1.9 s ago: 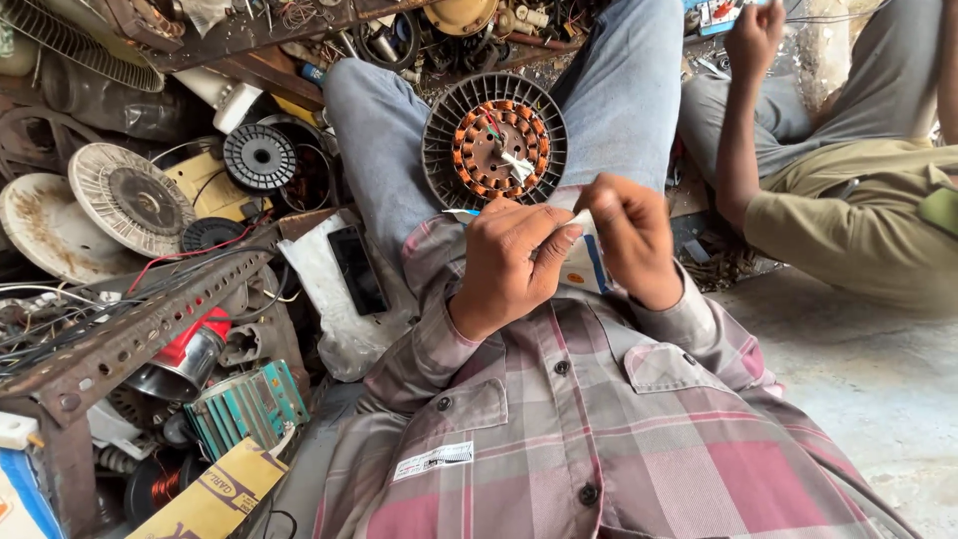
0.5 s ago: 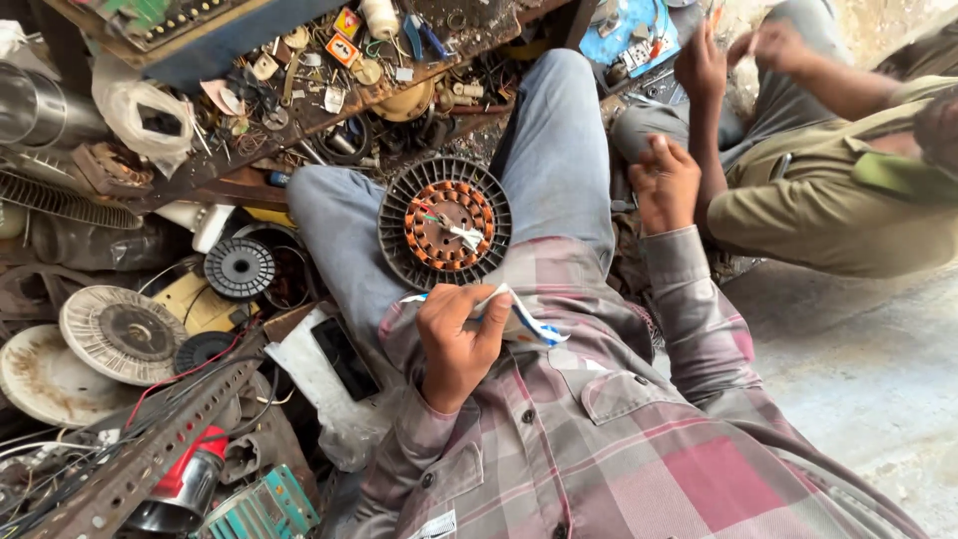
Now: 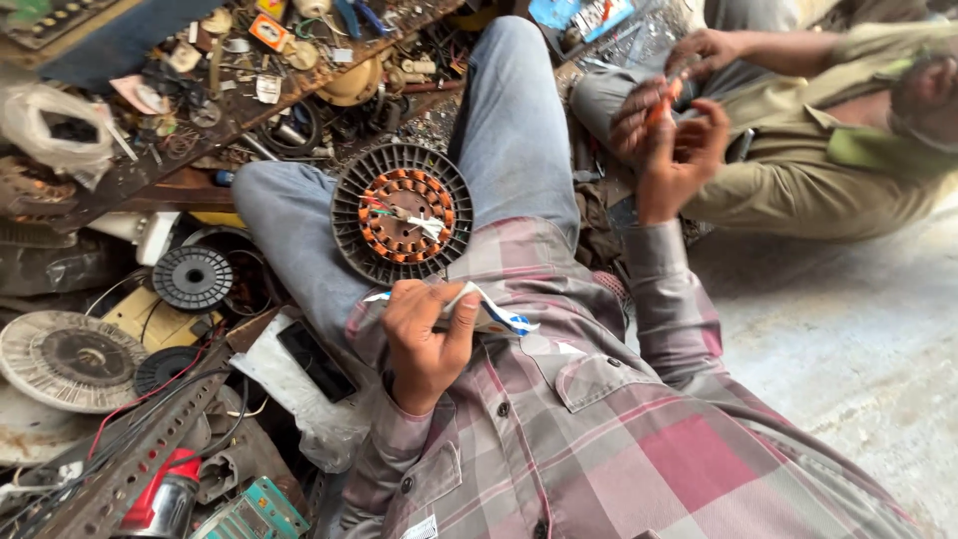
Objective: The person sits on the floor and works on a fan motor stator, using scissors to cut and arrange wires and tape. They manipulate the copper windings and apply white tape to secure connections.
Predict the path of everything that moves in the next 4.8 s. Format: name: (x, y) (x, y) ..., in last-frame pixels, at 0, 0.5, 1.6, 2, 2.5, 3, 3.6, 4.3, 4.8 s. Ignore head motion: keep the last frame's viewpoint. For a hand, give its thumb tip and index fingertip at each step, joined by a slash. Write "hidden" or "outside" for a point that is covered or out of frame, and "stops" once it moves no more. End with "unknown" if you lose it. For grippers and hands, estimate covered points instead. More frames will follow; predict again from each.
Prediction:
white and blue varnish pouch: (479, 310) (437, 318) (392, 379) (440, 363) (490, 355) (494, 354) (494, 361) stops
orange-handled scissors: (662, 105) (603, 142) (561, 216) (579, 289) (556, 294) (576, 322) (546, 336) (537, 342) (535, 345)
left hand: (475, 293)/(465, 291) (402, 314)/(397, 302) (343, 358)/(377, 359) (441, 336)/(431, 329) (490, 321)/(484, 312) (490, 324)/(488, 318) (489, 331)/(488, 326) (487, 338)/(484, 331) (488, 339)/(486, 334)
right hand: (660, 109)/(691, 93) (586, 149)/(583, 149) (571, 239)/(560, 218) (576, 322)/(570, 277) (517, 314)/(541, 281) (569, 346)/(556, 303) (570, 361)/(541, 317) (566, 362)/(541, 326) (573, 375)/(536, 327)

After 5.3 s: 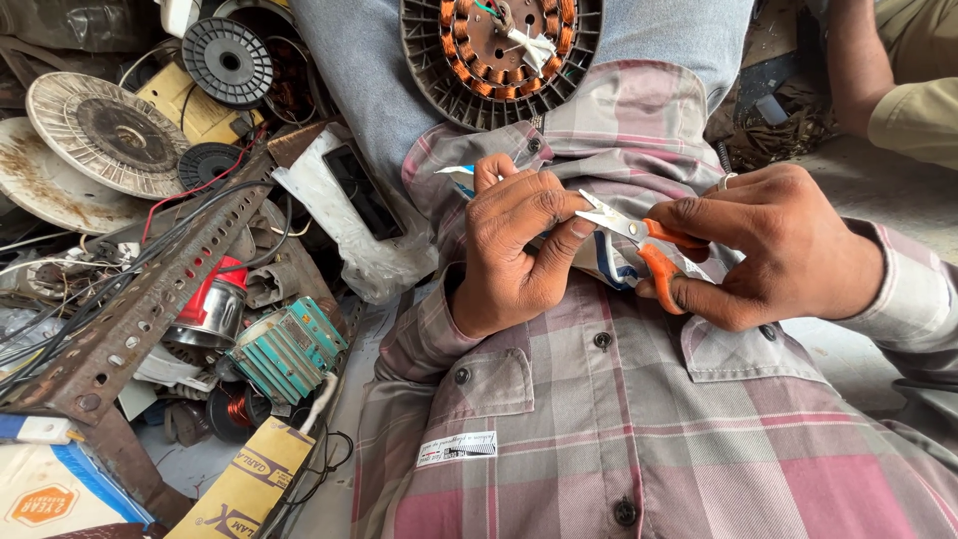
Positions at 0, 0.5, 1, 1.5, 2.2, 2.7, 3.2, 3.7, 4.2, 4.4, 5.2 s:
white and blue varnish pouch: (594, 255) (593, 255) (592, 254) (591, 254) (591, 255) (589, 245) (586, 248) (586, 254) (602, 254) (605, 257) (607, 283)
orange-handled scissors: (638, 234) (632, 232) (632, 232) (627, 234) (624, 237) (702, 198) (619, 5) (594, 25) stops
left hand: (598, 219)/(592, 212) (597, 221)/(591, 212) (597, 221)/(591, 213) (594, 223)/(588, 215) (591, 220)/(580, 218) (585, 214)/(580, 207) (583, 226)/(581, 217) (587, 228)/(585, 219) (618, 225)/(608, 213) (624, 228)/(616, 208) (603, 291)/(600, 276)
right hand: (683, 284)/(656, 217) (667, 285)/(647, 214) (671, 282)/(648, 218) (657, 284)/(641, 216) (653, 281)/(634, 214) (678, 218)/(675, 155) (618, 41)/(641, 3) (601, 56)/(609, 44) (627, 205)/(624, 184) (628, 212)/(629, 189) (623, 138)/(612, 156)

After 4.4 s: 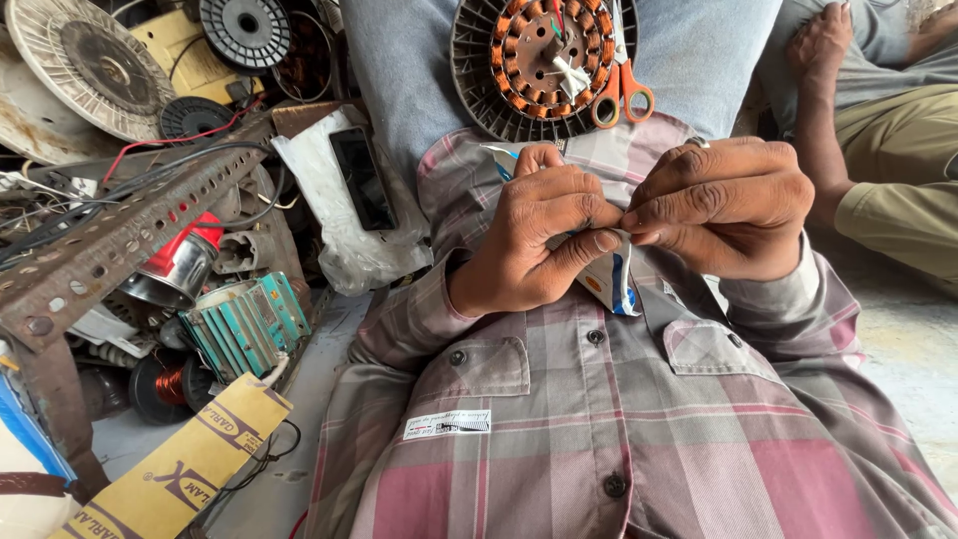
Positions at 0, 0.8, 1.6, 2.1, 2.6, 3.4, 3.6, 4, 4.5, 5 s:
white and blue varnish pouch: (605, 269) (610, 287) (694, 114) (702, 47) (739, 23) (731, 23) (725, 24) (727, 17) (739, 9) (730, 6)
left hand: (625, 246)/(618, 230) (607, 292)/(604, 281) (663, 190)/(676, 178) (560, 123)/outside (601, 113)/outside unknown
right hand: (631, 233)/(636, 214) (624, 177)/(609, 192) (742, 114)/(679, 95) (721, 67)/(720, 21) (720, 41)/outside (713, 35)/outside (709, 30)/outside (704, 31)/outside (722, 28)/outside (714, 30)/outside

